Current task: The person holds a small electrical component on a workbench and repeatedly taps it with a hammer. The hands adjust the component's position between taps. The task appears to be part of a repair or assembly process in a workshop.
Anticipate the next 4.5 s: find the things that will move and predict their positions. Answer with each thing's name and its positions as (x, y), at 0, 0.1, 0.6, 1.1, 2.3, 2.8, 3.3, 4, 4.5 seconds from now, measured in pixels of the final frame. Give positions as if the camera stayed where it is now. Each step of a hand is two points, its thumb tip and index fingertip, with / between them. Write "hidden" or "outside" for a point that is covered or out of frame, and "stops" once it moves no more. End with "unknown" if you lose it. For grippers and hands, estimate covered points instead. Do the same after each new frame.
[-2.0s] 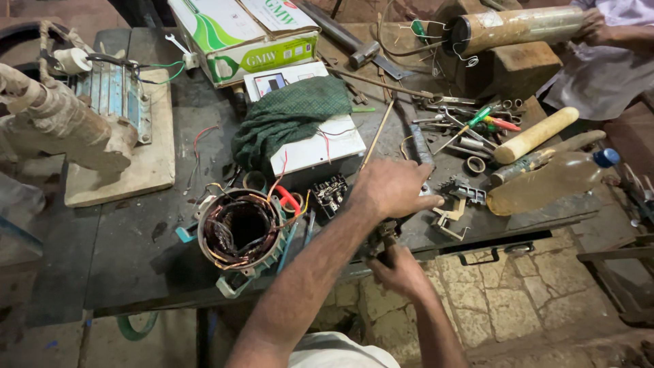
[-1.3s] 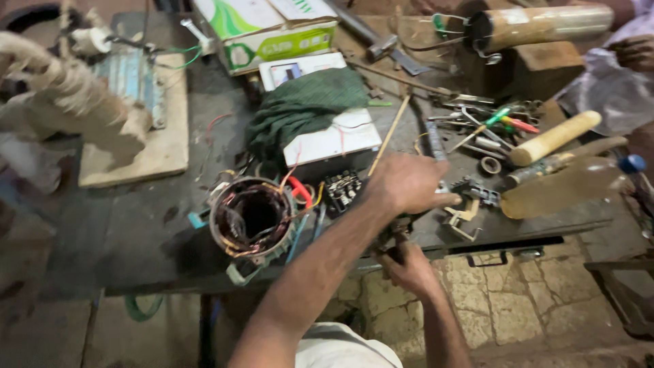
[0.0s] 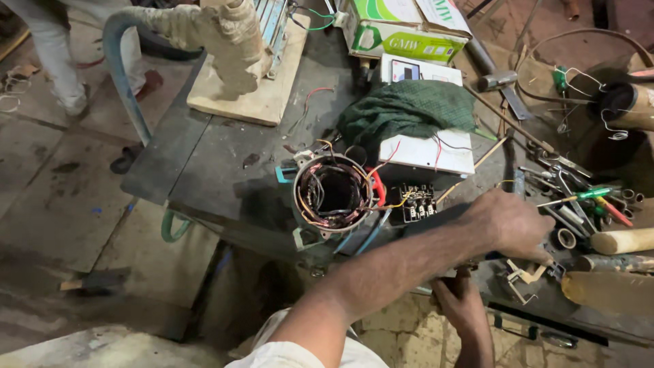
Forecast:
left hand: (549, 266)/(528, 235) (548, 265)/(525, 235) (548, 264)/(530, 235) (547, 264)/(528, 230) (550, 267)/(529, 241) (552, 263)/(534, 240) (552, 261)/(551, 236) (558, 256)/(552, 234) (566, 241)/(555, 233)
right hand: (434, 280)/(441, 277) (433, 280)/(441, 277) (432, 280)/(439, 277) (429, 283)/(437, 274) (437, 280)/(447, 274) (441, 279)/(455, 264) (445, 277)/(453, 267) (444, 270)/(453, 256) (447, 270)/(457, 256)

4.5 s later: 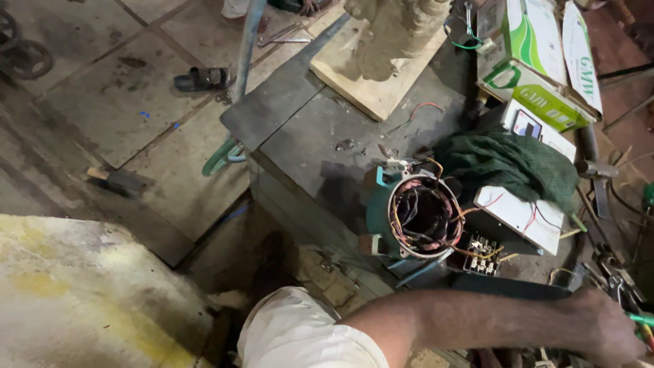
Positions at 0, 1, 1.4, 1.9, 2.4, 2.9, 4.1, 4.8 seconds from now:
left hand: (623, 366)/(609, 351) outside/(615, 355) outside/(612, 356) outside/(605, 355) outside/(634, 359) outside/(596, 353) outside/(606, 332) outside/(597, 339)
right hand: (473, 330)/(487, 321) (471, 328)/(486, 319) (471, 327)/(487, 319) (473, 325)/(489, 317) (475, 316)/(492, 308) (467, 336)/(484, 329) (463, 330)/(472, 323) (463, 332)/(464, 334)

